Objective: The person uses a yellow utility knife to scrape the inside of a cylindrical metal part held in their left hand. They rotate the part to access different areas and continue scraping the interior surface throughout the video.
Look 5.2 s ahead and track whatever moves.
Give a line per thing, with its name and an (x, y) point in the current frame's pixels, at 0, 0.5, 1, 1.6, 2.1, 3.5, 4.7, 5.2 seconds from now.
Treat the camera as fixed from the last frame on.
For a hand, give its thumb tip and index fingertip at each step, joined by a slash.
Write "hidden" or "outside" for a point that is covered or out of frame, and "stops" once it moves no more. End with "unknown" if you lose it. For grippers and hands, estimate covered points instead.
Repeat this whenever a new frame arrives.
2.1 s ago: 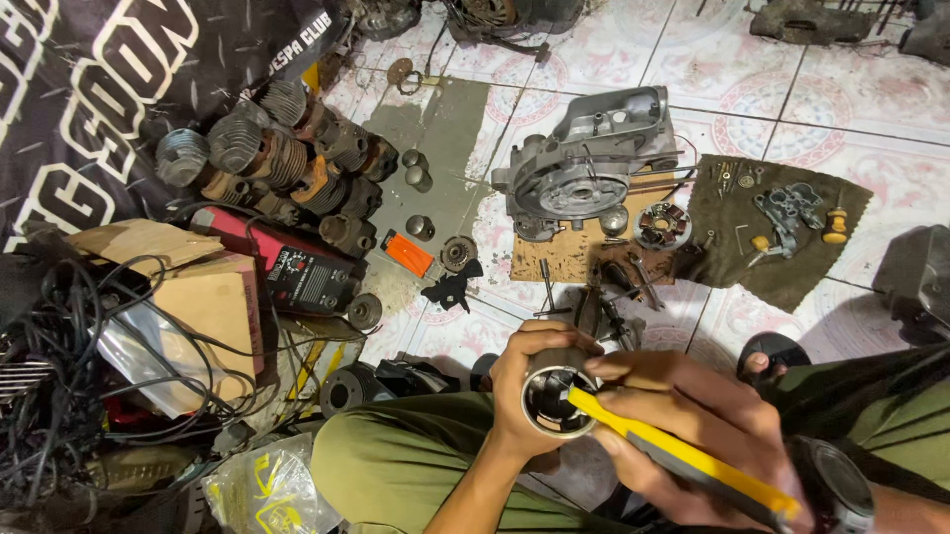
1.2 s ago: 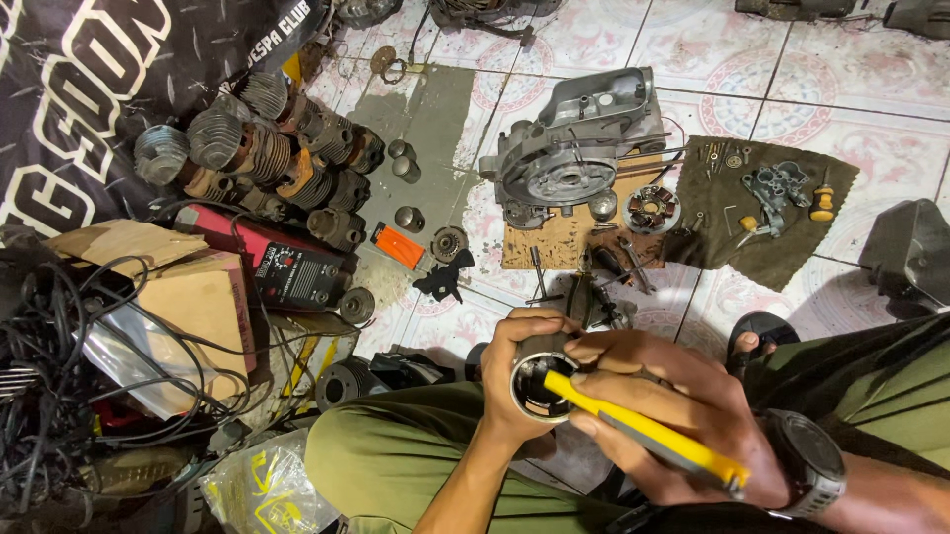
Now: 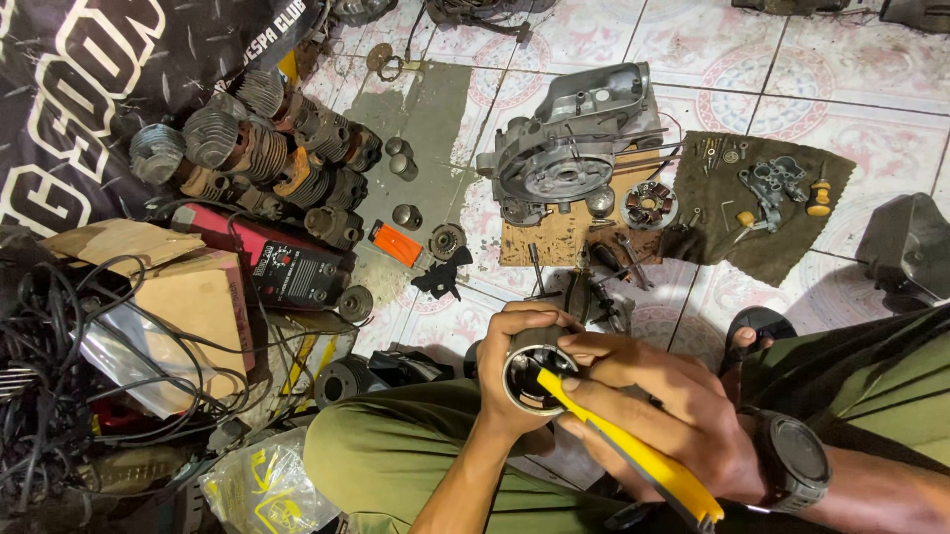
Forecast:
yellow and grey utility knife: (628, 448) (627, 451) (626, 451) (627, 451) (621, 453) (612, 406) (611, 375) (609, 359)
cylindrical metal piston: (540, 374) (541, 374) (542, 373) (538, 371) (535, 378) (540, 366) (545, 357) (544, 351)
right hand: (573, 424)/(571, 388) (571, 421)/(573, 391) (570, 430)/(565, 396) (573, 436)/(564, 396) (565, 440)/(558, 405) (568, 412)/(553, 374) (565, 378)/(552, 346) (564, 364)/(554, 339)

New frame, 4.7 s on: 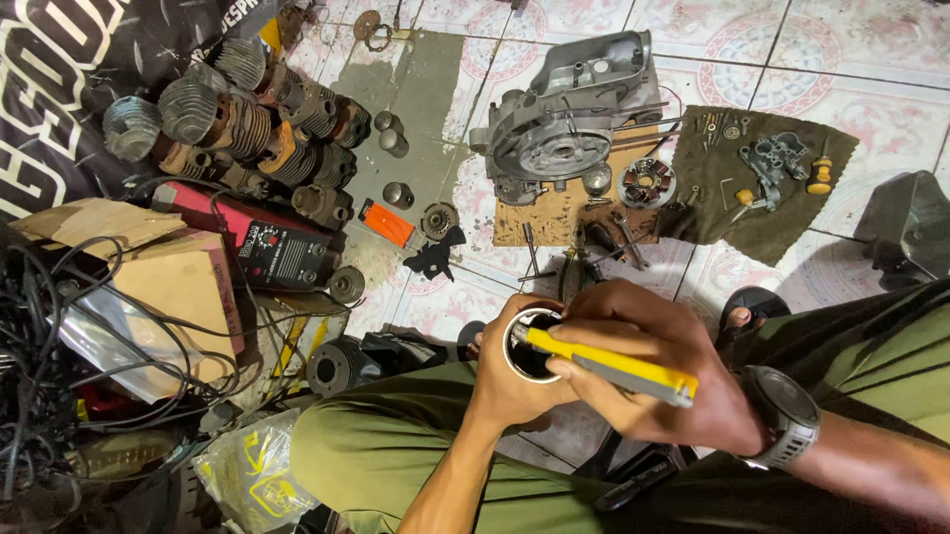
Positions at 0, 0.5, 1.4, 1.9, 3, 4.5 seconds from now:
yellow and grey utility knife: (609, 365) (607, 347) (607, 336) (611, 340) (630, 281) (623, 284)
left hand: (588, 374)/(559, 310) (579, 363)/(554, 315) (584, 360)/(555, 315) (588, 364)/(558, 313) (582, 343)/(532, 288) (576, 351)/(528, 296)
right hand: (561, 368)/(547, 334) (559, 352)/(548, 326) (559, 337)/(551, 321) (561, 342)/(552, 323) (592, 320)/(577, 305) (587, 322)/(565, 305)

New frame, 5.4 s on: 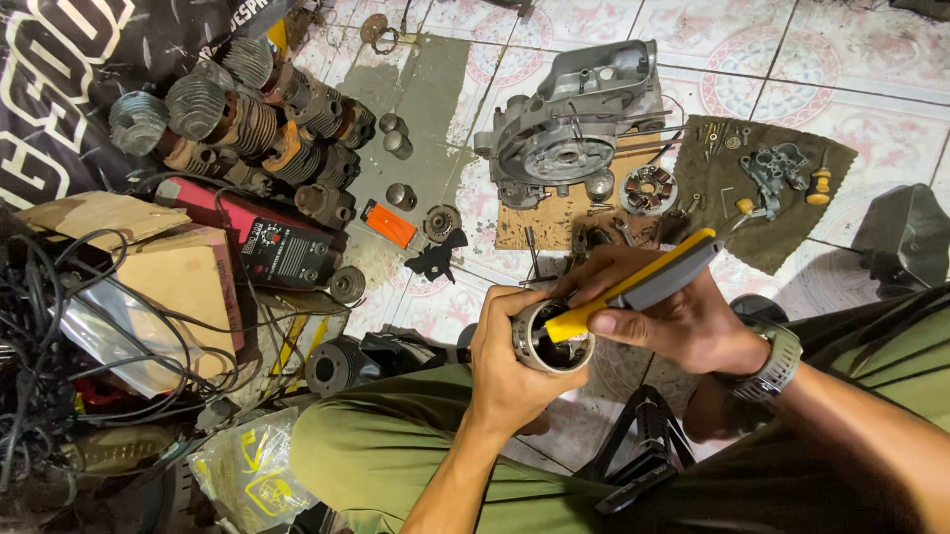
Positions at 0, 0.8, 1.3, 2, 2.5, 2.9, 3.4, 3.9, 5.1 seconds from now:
yellow and grey utility knife: (632, 286) (631, 297) (636, 352) (627, 361) (625, 364) (629, 368) (629, 378) (616, 411) (614, 398)
cylindrical metal piston: (554, 337) (550, 341) (542, 358) (543, 357) (544, 358) (542, 357) (538, 361) stops
left hand: (583, 349)/(539, 296) (582, 358)/(536, 298) (586, 377)/(549, 309) (586, 384)/(551, 310) (586, 391)/(554, 311) (583, 394)/(550, 311) (580, 401)/(549, 312) (567, 416)/(553, 317) (571, 399)/(552, 321)
right hand: (597, 324)/(576, 301) (586, 337)/(565, 309) (574, 372)/(564, 340) (569, 373)/(560, 348) (568, 369)/(555, 345) (572, 378)/(559, 348) (579, 393)/(566, 355) (569, 412)/(554, 376) (574, 404)/(554, 365)

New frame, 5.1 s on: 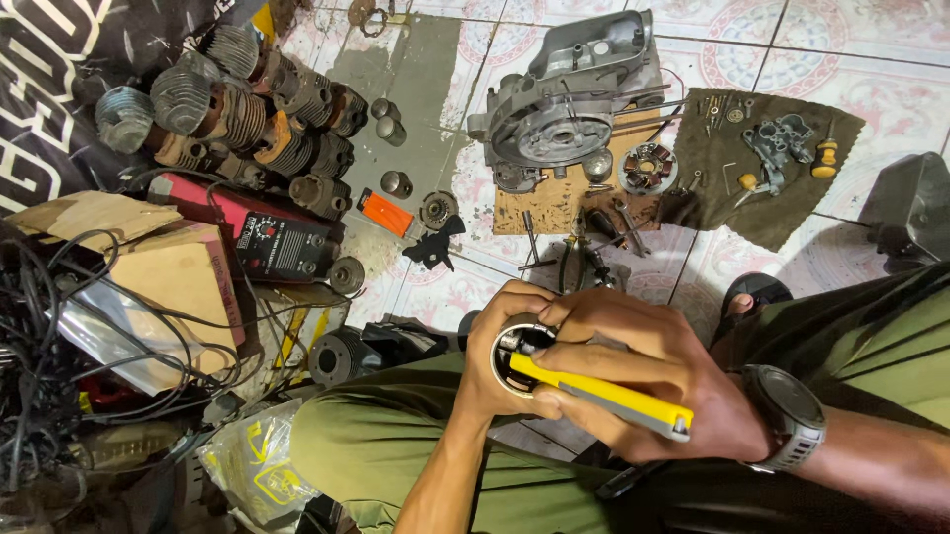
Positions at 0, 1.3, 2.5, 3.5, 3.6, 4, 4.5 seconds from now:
yellow and grey utility knife: (600, 395) (609, 387) (659, 350) (592, 422) (591, 424) (581, 429) (585, 433)
cylindrical metal piston: (527, 356) (523, 359) (527, 372) (507, 338) (508, 340) stops
left hand: (561, 392)/(542, 312) (560, 397)/(542, 313) (527, 412)/(563, 344) (555, 366)/(489, 315) (556, 356)/(490, 315) (528, 331)/(509, 290) (538, 340)/(503, 299)
right hand: (559, 401)/(538, 361) (549, 402)/(538, 388) (576, 362)/(570, 329) (531, 420)/(533, 388) (527, 425)/(533, 390) (520, 424)/(529, 392) (525, 432)/(526, 401)

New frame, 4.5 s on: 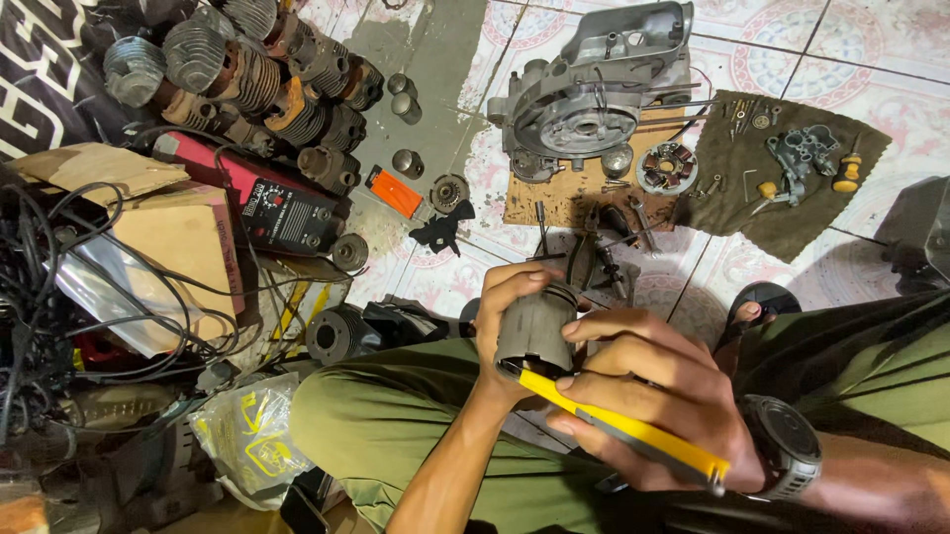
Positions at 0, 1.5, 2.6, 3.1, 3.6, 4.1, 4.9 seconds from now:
yellow and grey utility knife: (623, 427) (607, 469) (612, 456) (620, 438) (625, 446) stops
left hand: (571, 329)/(538, 284) (569, 338)/(518, 295) (527, 330)/(513, 298) (531, 329)/(510, 294) (526, 325)/(505, 294) (564, 335)/(506, 294) (515, 314)/(506, 292)
right hand: (558, 421)/(563, 390) (548, 453)/(550, 422) (551, 445)/(559, 411) (560, 439)/(561, 403) (560, 446)/(565, 407) stops

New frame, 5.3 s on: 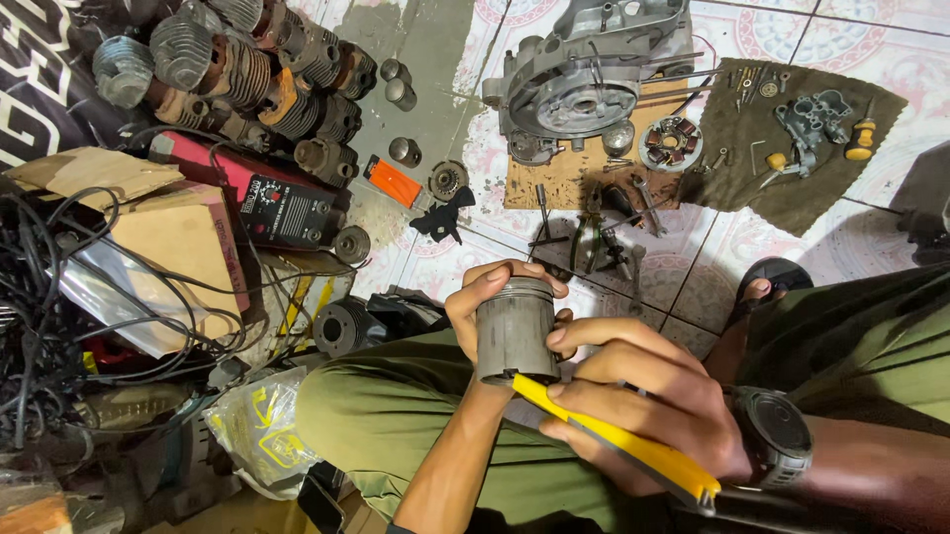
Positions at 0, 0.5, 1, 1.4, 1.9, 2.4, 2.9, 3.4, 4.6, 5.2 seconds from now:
yellow and grey utility knife: (615, 439) (613, 434) (610, 441) (636, 399) (741, 304) (702, 267) (700, 284) (674, 219) (700, 303) (698, 299)
cylindrical metal piston: (517, 332) (520, 329) (523, 326) (541, 311) (558, 323) (561, 332) (565, 336) (552, 321) (561, 307) (560, 308)
left hand: (530, 316)/(495, 284) (562, 315)/(497, 279) (503, 285)/(513, 271) (582, 337)/(536, 263) (575, 369)/(602, 315) (564, 376)/(607, 307) (569, 379)/(615, 310) (571, 370)/(578, 300) (577, 345)/(543, 295) (572, 345)/(536, 293)
right hand: (552, 435)/(553, 397) (552, 431)/(555, 387) (547, 436)/(554, 393) (570, 404)/(573, 370) (640, 327)/(636, 282) (629, 313)/(609, 275) (637, 328)/(618, 292) (639, 241)/(618, 236) (642, 321)/(628, 276) (637, 322)/(624, 278)

